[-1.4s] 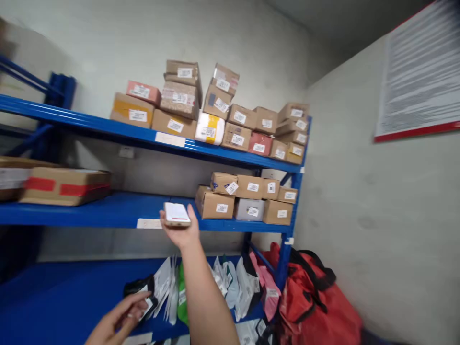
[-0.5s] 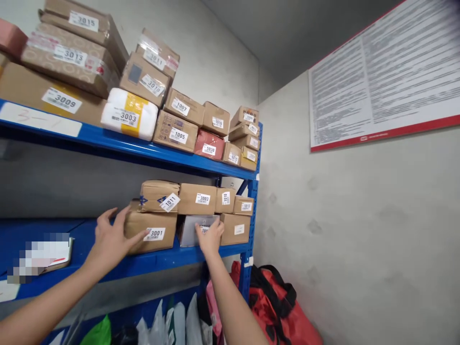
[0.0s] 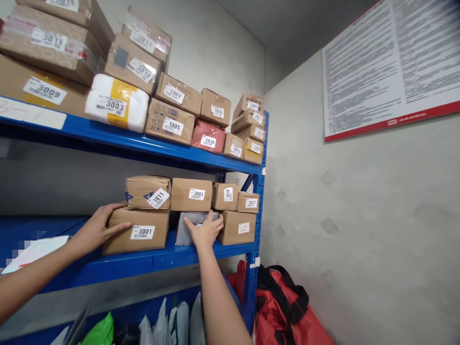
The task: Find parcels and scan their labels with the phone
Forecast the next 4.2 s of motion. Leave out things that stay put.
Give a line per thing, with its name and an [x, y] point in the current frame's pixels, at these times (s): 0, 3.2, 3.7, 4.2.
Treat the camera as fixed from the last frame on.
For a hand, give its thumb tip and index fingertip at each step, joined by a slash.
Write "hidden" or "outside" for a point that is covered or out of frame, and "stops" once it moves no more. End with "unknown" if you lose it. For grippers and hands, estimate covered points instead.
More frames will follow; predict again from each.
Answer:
smartphone: [37, 253] [37, 253] [37, 253] [22, 257]
cardboard box labeled 3001: [137, 231] [157, 226] [153, 227] [153, 227]
left hand: [126, 218]/[121, 205] [143, 201]/[142, 212] unknown

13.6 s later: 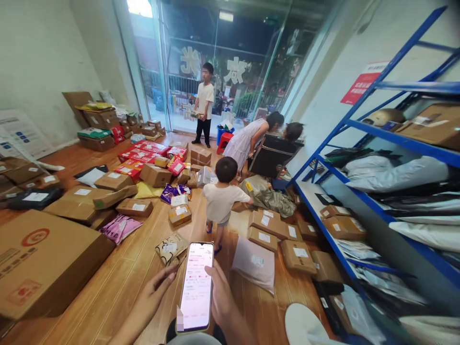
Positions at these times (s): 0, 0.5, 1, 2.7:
smartphone: [197, 286] [175, 280] [179, 256] [236, 142]
left hand: [173, 273]/[179, 266] [167, 254]/[180, 259] [166, 242]/[179, 249] [235, 132]/[233, 141]
right hand: [204, 266]/[200, 257] [177, 272]/[179, 256] [191, 249]/[179, 244] [242, 139]/[231, 140]

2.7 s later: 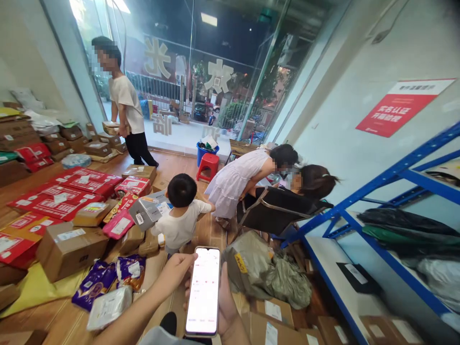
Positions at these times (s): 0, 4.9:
smartphone: [203, 290] [123, 126]
right hand: [223, 261]/[190, 275] [118, 125]/[120, 127]

